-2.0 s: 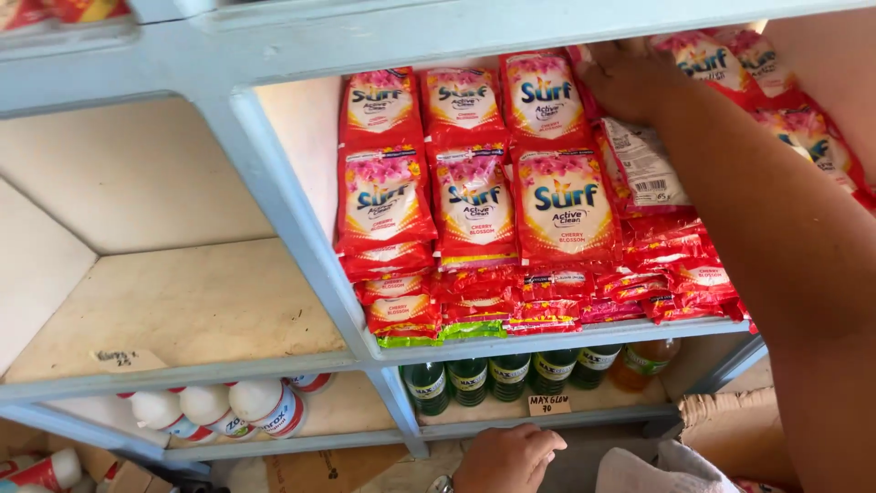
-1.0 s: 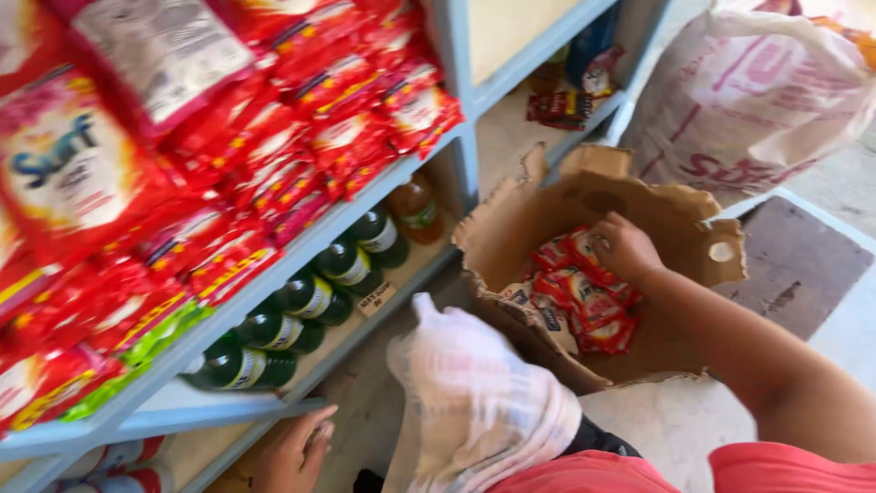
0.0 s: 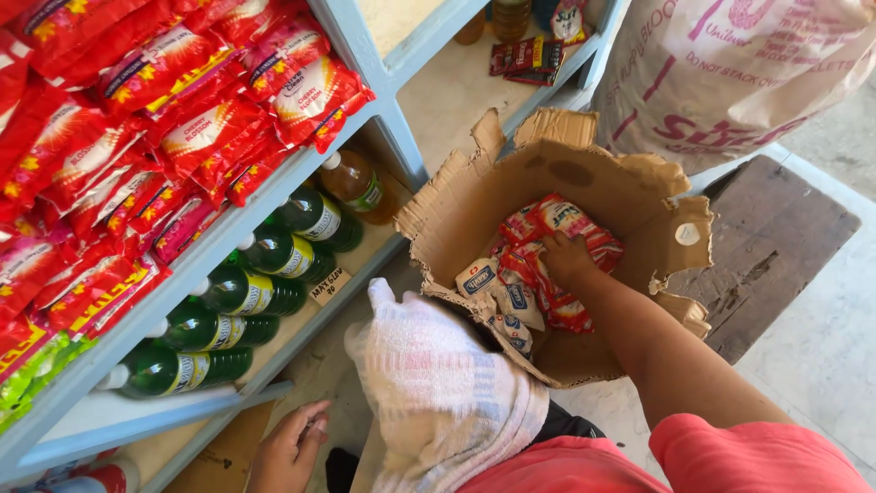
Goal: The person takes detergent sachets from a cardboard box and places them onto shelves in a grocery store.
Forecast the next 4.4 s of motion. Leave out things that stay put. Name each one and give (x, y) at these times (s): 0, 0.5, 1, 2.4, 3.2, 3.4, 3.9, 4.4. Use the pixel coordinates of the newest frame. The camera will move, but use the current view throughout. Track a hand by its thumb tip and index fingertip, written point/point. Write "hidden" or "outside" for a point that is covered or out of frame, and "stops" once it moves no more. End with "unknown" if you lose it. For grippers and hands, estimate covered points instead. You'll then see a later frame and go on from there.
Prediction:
red Surf detergent sachet strip: (554, 274) (546, 263) (502, 256) (237, 401) (273, 492) (298, 466) (283, 467) (296, 435)
left hand: (322, 424)/(325, 404) (318, 423)/(321, 405) (293, 415)/(298, 396) (243, 463)/(238, 431) (256, 463)/(259, 453) (256, 469)/(258, 463) (238, 484)/(238, 479) (177, 492)/(167, 482)
right hand: (553, 268)/(545, 259) (541, 260)/(533, 252) (520, 234)/(502, 216) (226, 374)/(209, 350) (343, 401)/(316, 369) (330, 434)/(303, 409) (322, 435)/(307, 431) (298, 400)/(288, 408)

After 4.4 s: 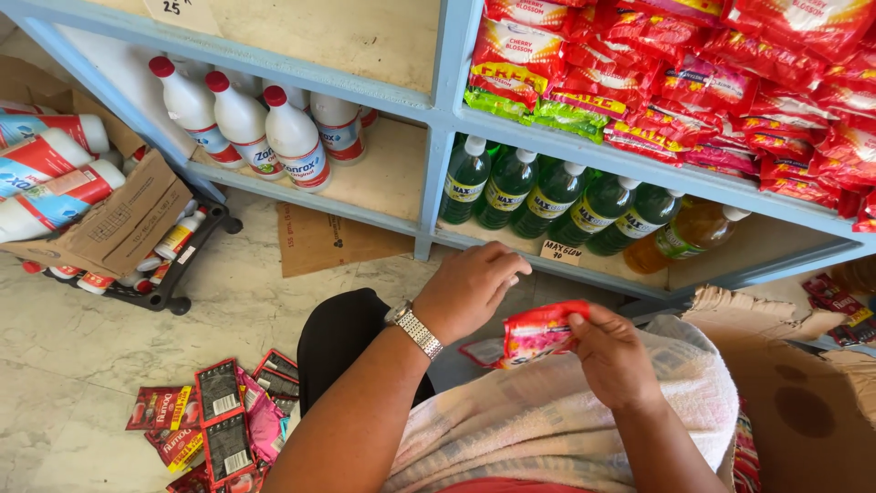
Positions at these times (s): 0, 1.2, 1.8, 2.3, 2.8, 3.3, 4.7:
red Surf detergent sachet strip: (539, 336) (562, 329) (571, 318) (576, 342) (554, 328) (547, 332) (568, 301)
left hand: (511, 285)/(524, 275) (531, 304)/(554, 283) (531, 306)/(550, 290) (546, 317)/(562, 290) (535, 316)/(533, 311) (534, 320)/(527, 309) (535, 321)/(541, 281)
right hand: (574, 322)/(561, 318) (594, 337)/(593, 311) (605, 326)/(608, 325) (615, 320)/(611, 317) (588, 314)/(591, 311) (545, 345)/(562, 296) (570, 317)/(565, 291)

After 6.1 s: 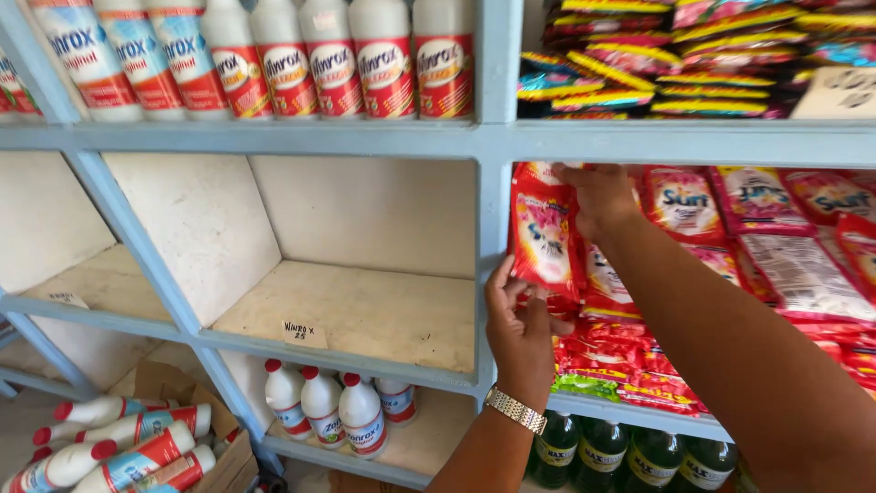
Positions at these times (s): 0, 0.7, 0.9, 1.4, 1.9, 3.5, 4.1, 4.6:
red Surf detergent sachet strip: (543, 230) (552, 232) (545, 230) hidden hidden hidden hidden (531, 253)
left hand: (542, 293)/(513, 262) (521, 357)/(529, 352) (513, 382)/(519, 377) outside outside outside unknown
right hand: (557, 168)/(561, 150) (531, 173)/(532, 158) (544, 181)/(544, 147) outside outside outside outside outside

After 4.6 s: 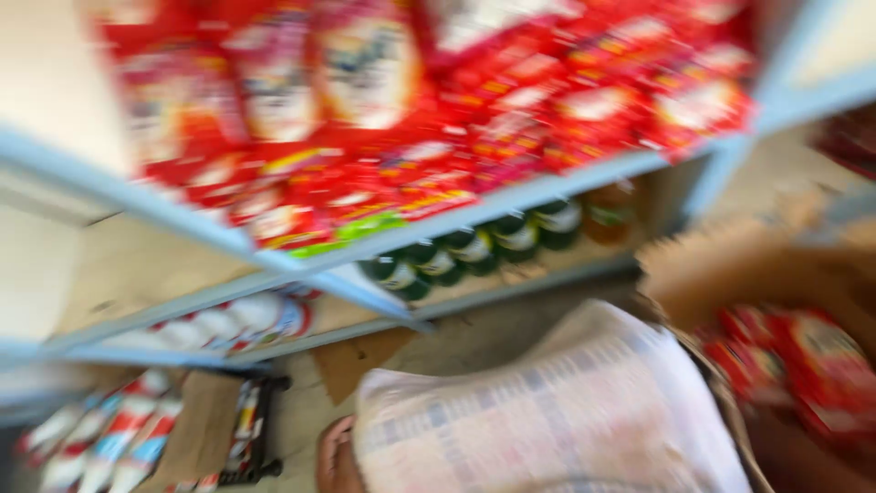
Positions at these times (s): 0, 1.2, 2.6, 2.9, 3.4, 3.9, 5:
red Surf detergent sachet strip: (746, 367) hidden (455, 361) (461, 378) (466, 345) (454, 364) (457, 377)
left hand: (341, 434)/(347, 420) (412, 413)/(418, 400) (389, 406)/(380, 376) (377, 401)/(371, 374) (394, 397)/(390, 377) (399, 400)/(391, 382) (397, 384)/(386, 383)

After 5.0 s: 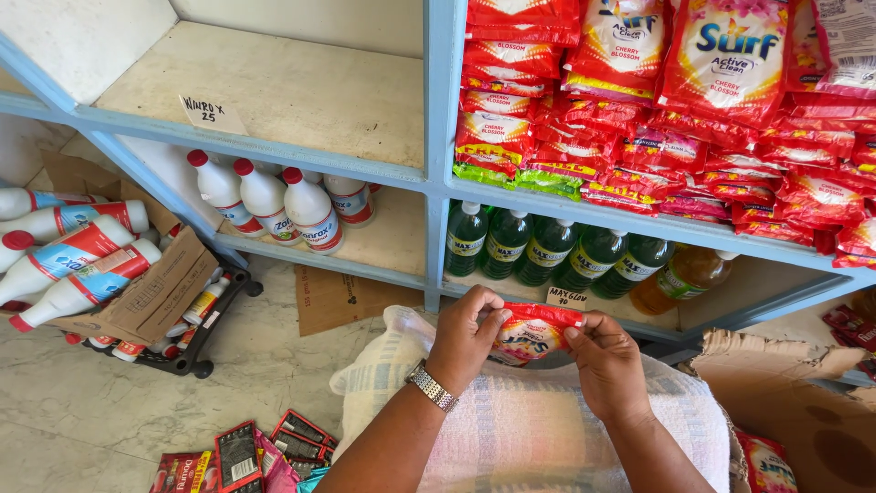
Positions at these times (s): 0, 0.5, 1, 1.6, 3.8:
red Surf detergent sachet strip: (534, 333) (540, 337) (542, 334) (579, 301) (509, 382)
left hand: (507, 311)/(498, 306) (507, 322)/(519, 299) (511, 314)/(516, 310) (565, 274)/(574, 271) unknown
right hand: (573, 329)/(575, 325) (583, 326)/(586, 322) (585, 327)/(592, 325) (535, 319)/(546, 285) (501, 386)/(512, 374)

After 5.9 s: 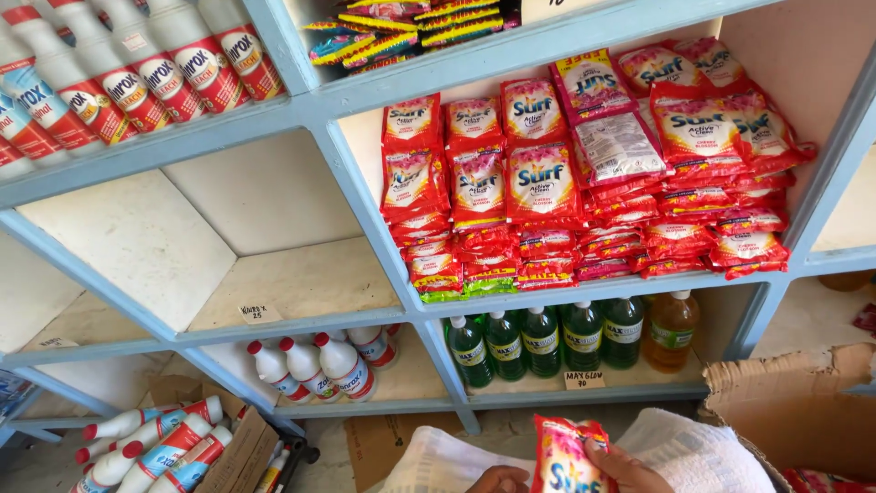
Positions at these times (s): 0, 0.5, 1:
red Surf detergent sachet strip: hidden (555, 472) (583, 406)

